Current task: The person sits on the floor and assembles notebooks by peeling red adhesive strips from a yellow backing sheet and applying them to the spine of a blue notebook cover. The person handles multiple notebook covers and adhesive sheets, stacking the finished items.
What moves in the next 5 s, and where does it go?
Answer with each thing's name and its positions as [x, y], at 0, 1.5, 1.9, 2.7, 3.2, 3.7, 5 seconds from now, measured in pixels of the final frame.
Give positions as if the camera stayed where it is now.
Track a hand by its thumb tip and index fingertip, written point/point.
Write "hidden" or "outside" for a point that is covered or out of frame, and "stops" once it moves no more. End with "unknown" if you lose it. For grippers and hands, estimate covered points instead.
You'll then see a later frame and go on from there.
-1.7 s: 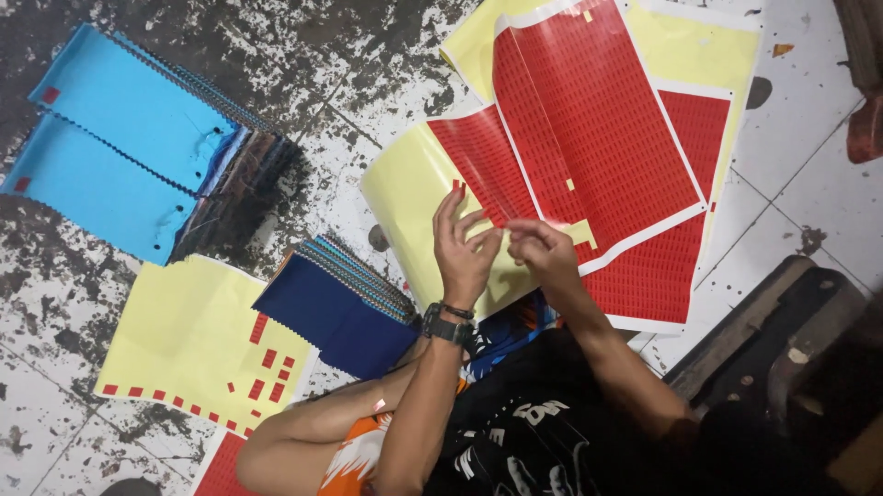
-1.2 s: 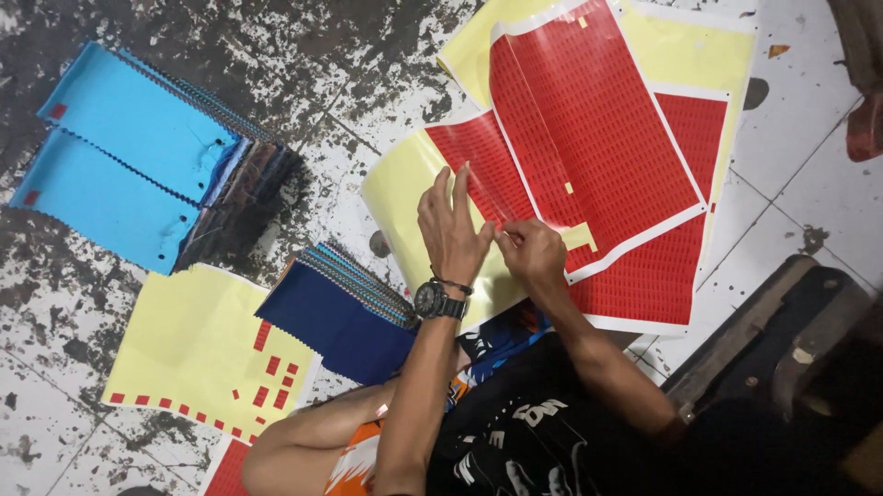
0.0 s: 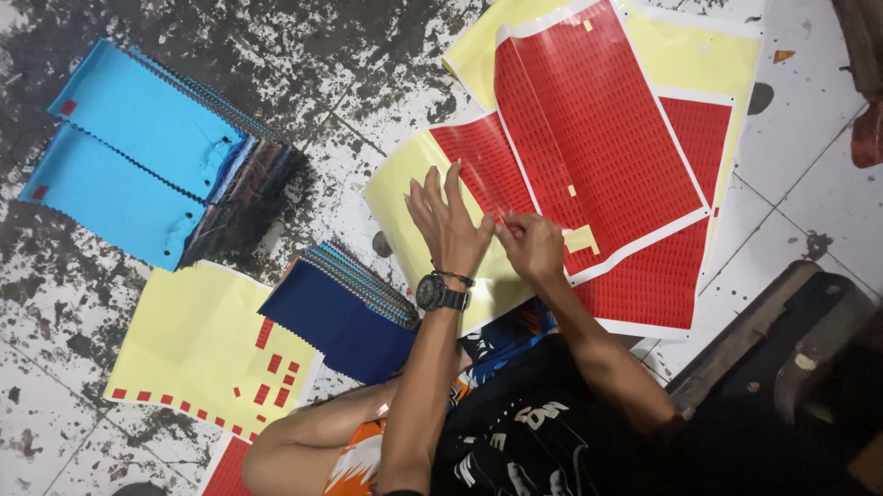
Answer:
navy-topped fabric swatch stack: [342, 316] [342, 316] [342, 316] [363, 318] [366, 316] [354, 324] [362, 319]
small red sticker: [501, 222] [289, 353] [288, 350] [281, 305] [282, 302] hidden hidden
left hand: [490, 217]/[455, 164] [262, 368]/[290, 350] [256, 371]/[277, 349] [299, 327]/[291, 317] [299, 334]/[278, 314] [273, 351]/[239, 337] [287, 330]/[283, 320]
right hand: [496, 229]/[502, 222] [296, 346]/[291, 345] [301, 338]/[299, 338] [289, 300]/[292, 299] [298, 292]/[301, 279] [276, 305]/[279, 305] [292, 298]/[298, 295]

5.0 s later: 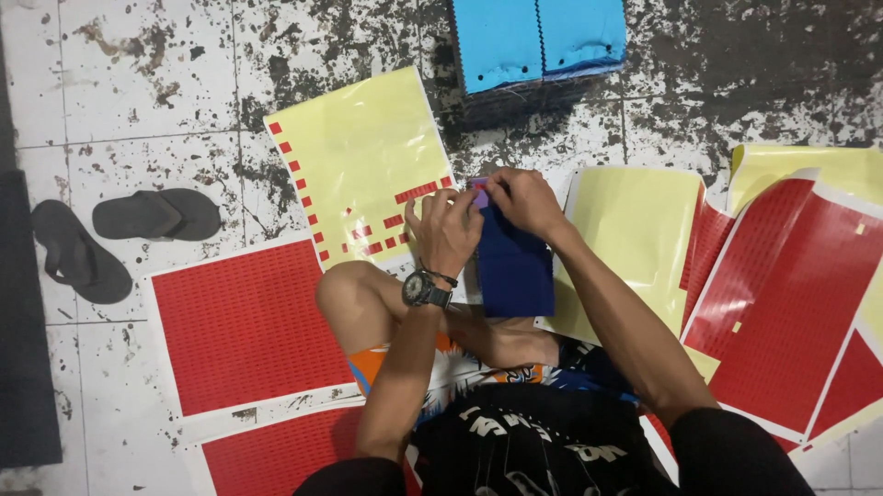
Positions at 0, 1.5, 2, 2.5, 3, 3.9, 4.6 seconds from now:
left hand: [472, 206]/[474, 197] [464, 204]/[466, 171] [478, 205]/[477, 197] [478, 209]/[481, 194] [449, 189]/[451, 176] [447, 175]/[448, 153] [477, 207]/[477, 202]

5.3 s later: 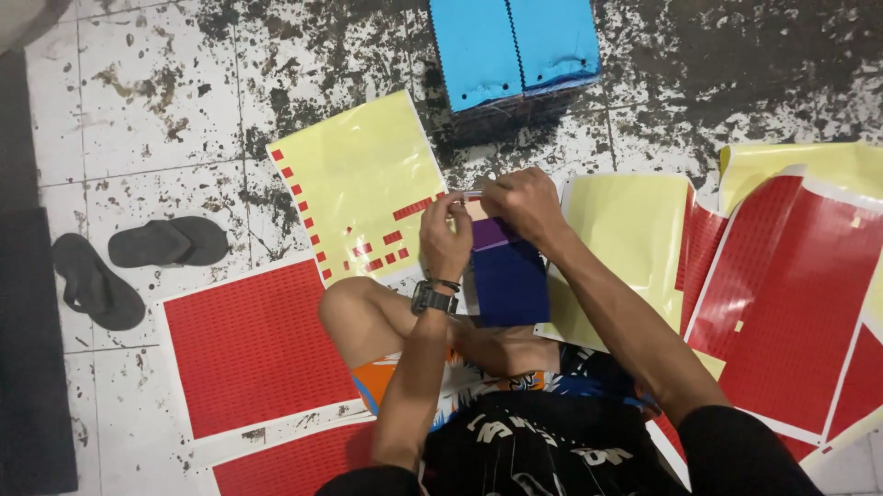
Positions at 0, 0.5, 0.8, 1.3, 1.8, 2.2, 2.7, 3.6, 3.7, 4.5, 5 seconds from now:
small red sticker: hidden [455, 244] [455, 241] [465, 238] [476, 214] [472, 200] hidden hidden hidden hidden hidden
left hand: [459, 210]/[462, 194] [441, 204]/[472, 201] [446, 192]/[472, 177] [458, 187]/[460, 178] [442, 197]/[441, 191] [466, 215]/[465, 208] [467, 218]/[473, 203] [443, 182]/[471, 165] [448, 177]/[474, 161] [470, 217]/[469, 213] [467, 219]/[471, 205]
right hand: [488, 191]/[489, 194] [496, 243]/[499, 233] [470, 238]/[464, 235] [471, 239]/[466, 237] [486, 220]/[484, 218] [481, 201]/[485, 204] [485, 196]/[486, 184] [481, 238]/[474, 233] [480, 240]/[475, 238] [482, 202]/[482, 202] [484, 202]/[497, 196]

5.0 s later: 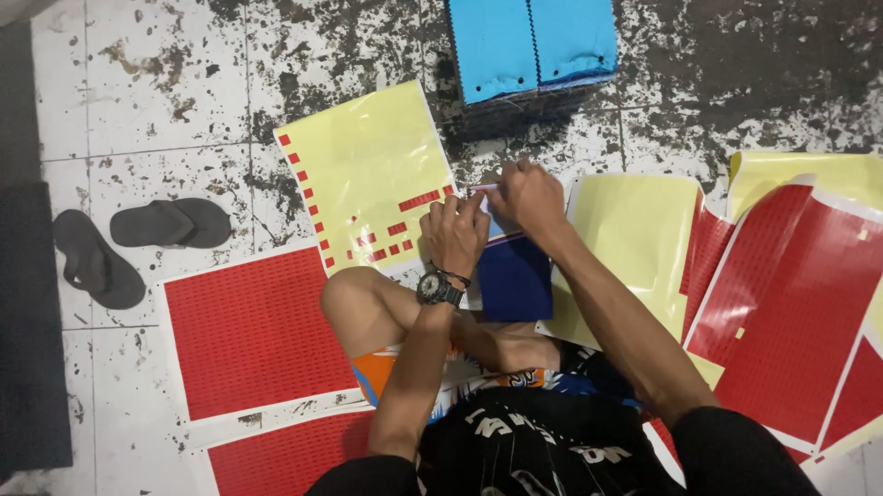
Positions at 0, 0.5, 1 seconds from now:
left hand: [474, 211]/[479, 197] [474, 203]/[471, 180] [474, 195]/[493, 192]
right hand: [492, 196]/[505, 190] [508, 192]/[510, 197] [526, 247]/[502, 217]

